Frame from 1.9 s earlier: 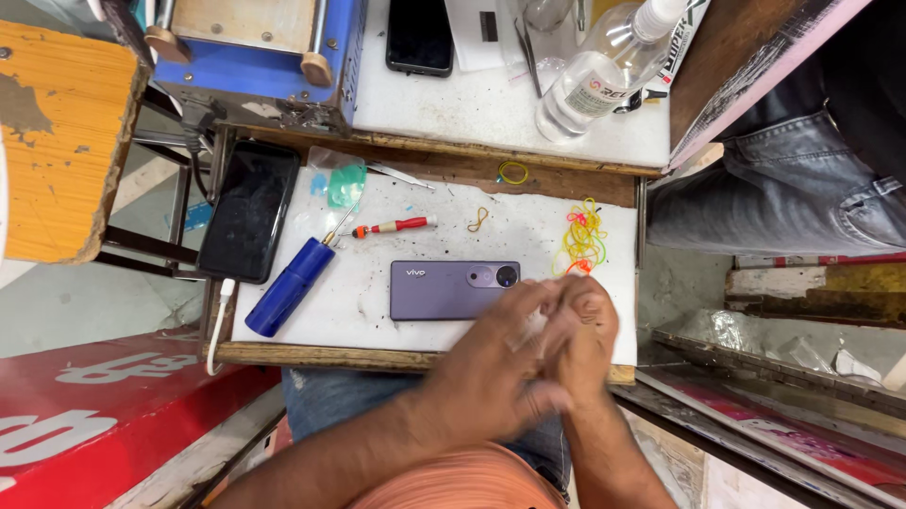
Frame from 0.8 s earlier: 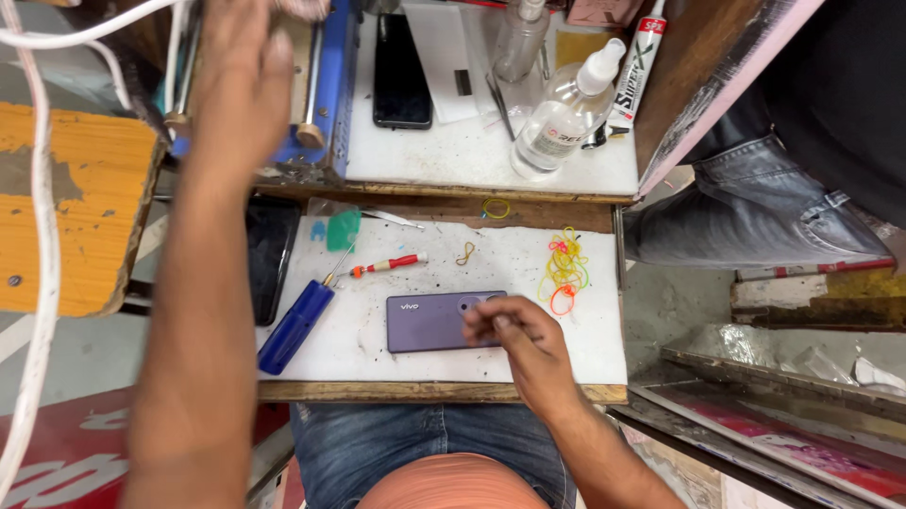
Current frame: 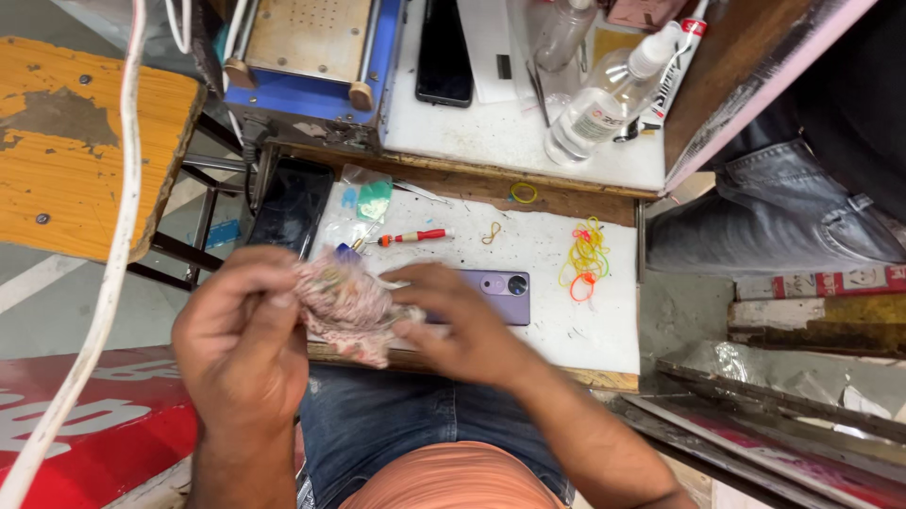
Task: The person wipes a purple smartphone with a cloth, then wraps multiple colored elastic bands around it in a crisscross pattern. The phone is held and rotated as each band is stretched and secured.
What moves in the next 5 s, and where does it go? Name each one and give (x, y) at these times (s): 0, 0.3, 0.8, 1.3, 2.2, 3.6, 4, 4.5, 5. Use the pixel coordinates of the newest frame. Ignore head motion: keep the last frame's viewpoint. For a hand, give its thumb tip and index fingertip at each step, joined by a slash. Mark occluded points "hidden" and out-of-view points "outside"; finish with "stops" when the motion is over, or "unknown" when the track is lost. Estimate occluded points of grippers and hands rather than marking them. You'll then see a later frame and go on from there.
purple smartphone: (484, 296) (484, 296) (484, 296) (484, 296) (484, 296) (484, 296) (484, 296) (449, 305) (505, 300)
pink floral cloth: (344, 307) (418, 279) (466, 240) (436, 77) (611, 20) (603, 37) (339, 395) (363, 398) (465, 344)
clear spray bottle with label: (603, 105) (603, 105) (603, 105) (603, 105) (620, 81) (623, 85) (602, 111) stops
left hand: (295, 291)/(299, 280) (379, 226)/(399, 205) (451, 241)/(457, 230) outside/(574, 3) (598, 10)/outside (594, 10)/(599, 6) (265, 399)/(266, 415) (333, 348)/(335, 353) (489, 294)/(484, 275)
right hand: (396, 328)/(379, 291) (439, 255)/(432, 240) (493, 197)/(477, 202) (585, 97)/(672, 17) (573, 61)/(657, 12) (574, 67)/outside (505, 269)/(510, 224) (458, 323)/(463, 291) (516, 280)/(504, 251)

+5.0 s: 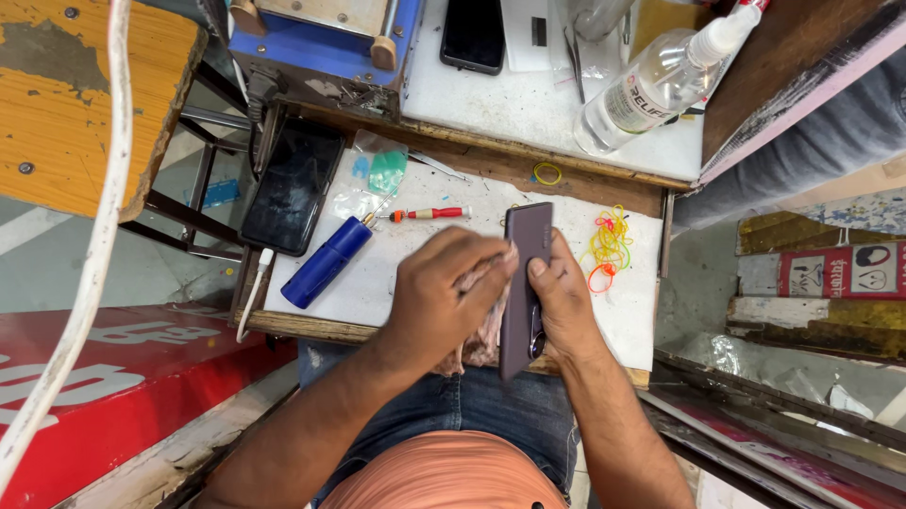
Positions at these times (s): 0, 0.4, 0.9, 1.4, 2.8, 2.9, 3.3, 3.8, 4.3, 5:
purple smartphone: (525, 290) (529, 289) (534, 303) (552, 324) (541, 332) (554, 313) (555, 320) (545, 303) (575, 278) (570, 264)
pink floral cloth: (478, 332) (498, 315) hidden hidden (525, 307) (514, 314) (508, 320) (463, 305) (559, 268) (576, 277)
left hand: (507, 281)/(502, 261) (528, 260)/(529, 237) (555, 338)/(557, 303) (550, 302)/(548, 285) (562, 259)/(560, 243) (553, 259)/(547, 249) (542, 300)/(547, 271) (513, 249)/(510, 220) (540, 273)/(544, 257) (575, 291)/(587, 258)
right hand: (534, 267)/(521, 235) (535, 263)/(523, 230) (538, 279)/(511, 242) (552, 286)/(520, 279) (533, 316)/(550, 281) (541, 310)/(556, 276) (559, 304)/(567, 269) (558, 294)/(554, 260) (583, 288)/(576, 257) (601, 292)/(574, 273)

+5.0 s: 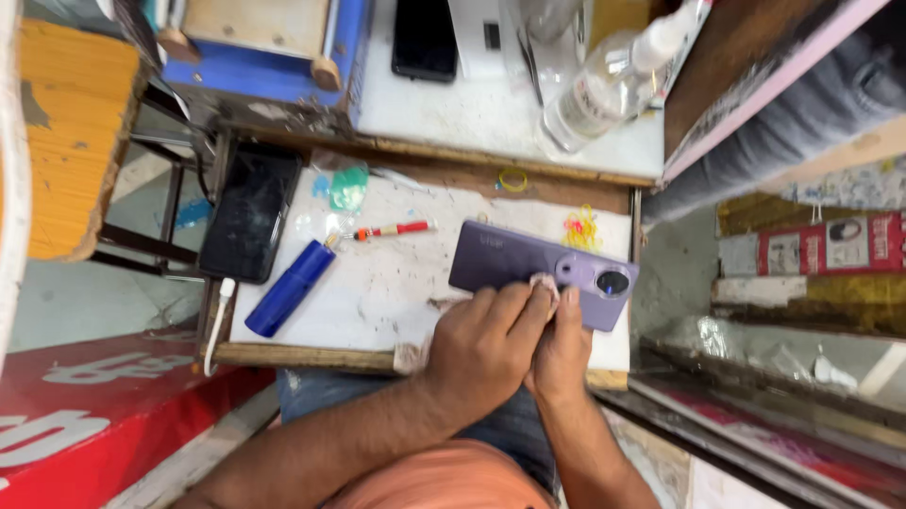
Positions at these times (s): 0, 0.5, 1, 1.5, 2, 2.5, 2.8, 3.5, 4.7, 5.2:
purple smartphone: (542, 269) (548, 266) (552, 273) (560, 274) (563, 277) (559, 277) (556, 282) (564, 293) (565, 294) (554, 280)
pink floral cloth: (542, 287) (538, 279) (511, 242) (508, 250) (504, 250) (523, 262) (514, 268) (473, 296) (511, 370) (526, 360)
left hand: (542, 301)/(551, 268) (532, 304)/(540, 275) (530, 273)/(523, 249) (510, 280)/(511, 258) (511, 275)/(509, 251) (514, 291)/(516, 265) (500, 298)/(511, 276) (499, 280)/(503, 258) (535, 330)/(519, 325) (536, 312)/(521, 313)
right hand: (576, 293)/(549, 275) (575, 290)/(546, 263) (574, 292)/(559, 260) (586, 295)/(567, 260) (585, 299)/(567, 261) (591, 292)/(563, 257) (587, 295)/(566, 259) (599, 303)/(595, 261) (598, 274)/(559, 284) (559, 290)/(529, 291)

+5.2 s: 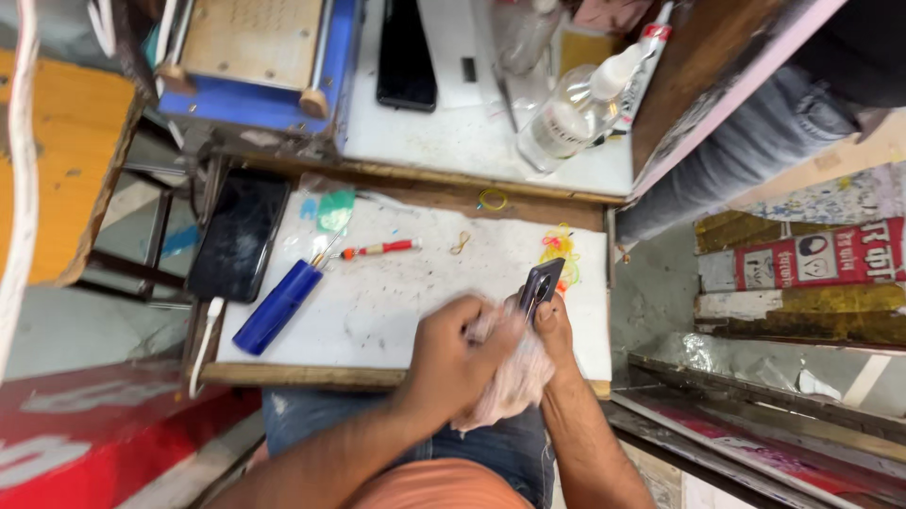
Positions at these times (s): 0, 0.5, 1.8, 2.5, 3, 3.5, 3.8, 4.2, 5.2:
purple smartphone: (535, 294) (559, 284) (514, 296) (512, 353) (505, 347) (514, 338) (527, 338) (541, 345) (533, 369)
pink floral cloth: (510, 370) (478, 400) (394, 319) (413, 281) (386, 267) (376, 269) (511, 315) (472, 342) (488, 310)
left hand: (517, 323)/(503, 326) (498, 398)/(487, 398) (526, 314)/(534, 300) (522, 318)/(523, 307) (520, 302)/(523, 286) (504, 284)/(508, 272) (536, 288)/(532, 273) (513, 291)/(509, 279) (518, 317)/(518, 298)
right hand: (540, 303)/(512, 306) (594, 252)/(558, 279) (588, 307)/(500, 260) (486, 360)/(477, 338) (495, 368)/(480, 336) (501, 370)/(484, 328) (510, 367)/(490, 332) (530, 373)/(519, 320) (552, 352)/(514, 323)

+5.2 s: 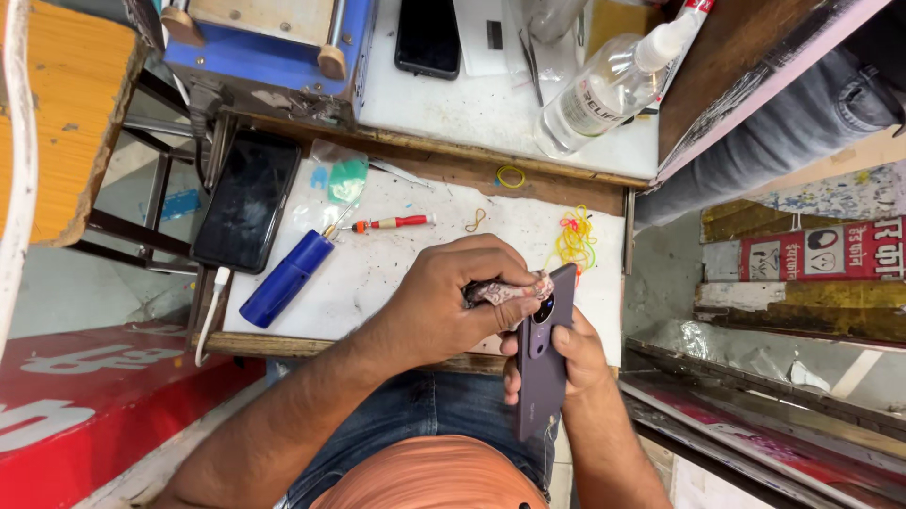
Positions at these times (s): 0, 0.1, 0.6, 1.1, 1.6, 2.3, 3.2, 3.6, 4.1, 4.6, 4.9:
purple smartphone: (544, 352) (538, 351) (531, 344) (537, 344) (552, 312) (479, 291) (483, 303) (427, 271) (426, 294) (461, 308) (453, 309)
pink floral cloth: (507, 293) (504, 291) (478, 330) (499, 355) (440, 394) (334, 252) stops
orange elastic band: (569, 278) (569, 278) (569, 278) (569, 278) (569, 278) (569, 278) (569, 278) (569, 278) (567, 279) (533, 281) (510, 282)
left hand: (539, 301)/(538, 282) (527, 296)/(523, 286) (509, 292)/(509, 278) (533, 292)/(513, 290) (476, 356)/(479, 327) (476, 301)/(473, 279) (466, 311)/(471, 276) (430, 278)/(412, 268) (432, 287)/(431, 273) (473, 290)/(494, 277) (475, 301)/(478, 282)
right hand: (565, 336)/(526, 305) (555, 334)/(521, 309) (540, 333)/(505, 301) (548, 304)/(524, 281) (561, 262)/(545, 282) (541, 276)/(512, 276) (494, 320)/(493, 294) (614, 271)/(621, 265) (564, 292)/(566, 290) (499, 287)/(490, 274) (554, 306)/(532, 308)

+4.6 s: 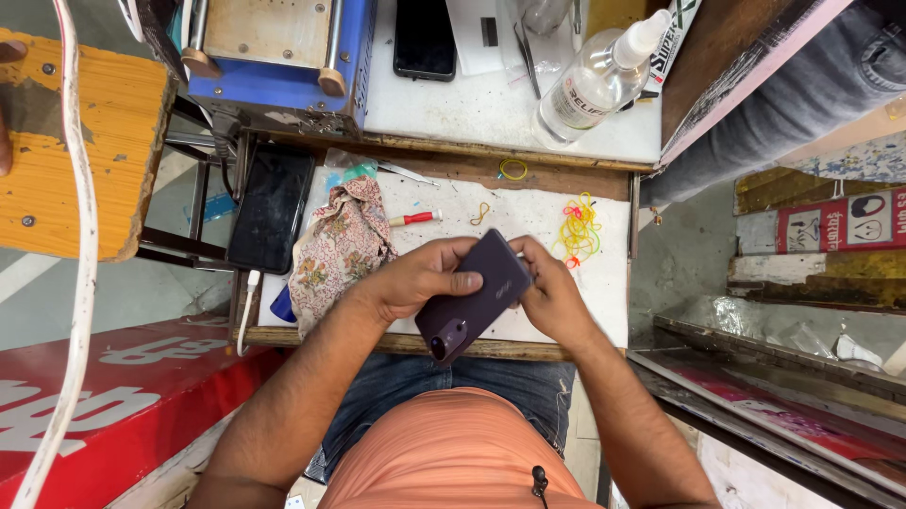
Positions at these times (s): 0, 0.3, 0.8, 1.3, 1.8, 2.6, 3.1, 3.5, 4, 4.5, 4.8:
purple smartphone: (471, 297) (464, 298) (498, 278) (538, 254) (503, 253) (489, 244) (523, 236) (540, 261) (561, 293) (547, 302) (515, 269)
orange elastic band: (540, 269) (516, 272) (508, 242) (538, 250) (518, 235) (501, 217) (537, 233) (555, 253) (584, 286) (573, 295) (546, 232)
left hand: (479, 281)/(501, 267) (484, 290)/(488, 272) (497, 256)/(505, 239) (519, 259)/(527, 248) (507, 247)/(508, 225) (486, 228)/(488, 211) (516, 246)/(513, 224) (543, 245)/(551, 233) (561, 302)/(552, 283) (549, 312)/(532, 296) (529, 257)/(532, 257)
right hand: (509, 275)/(500, 264) (560, 293)/(540, 294) (566, 264)/(545, 240) (681, 216)/(600, 198) (546, 260)/(553, 260) (587, 270)/(597, 277) (635, 208)/(595, 213) (566, 243)/(568, 227) (579, 231)/(577, 257) (577, 221)/(579, 263) (611, 215)/(581, 182)

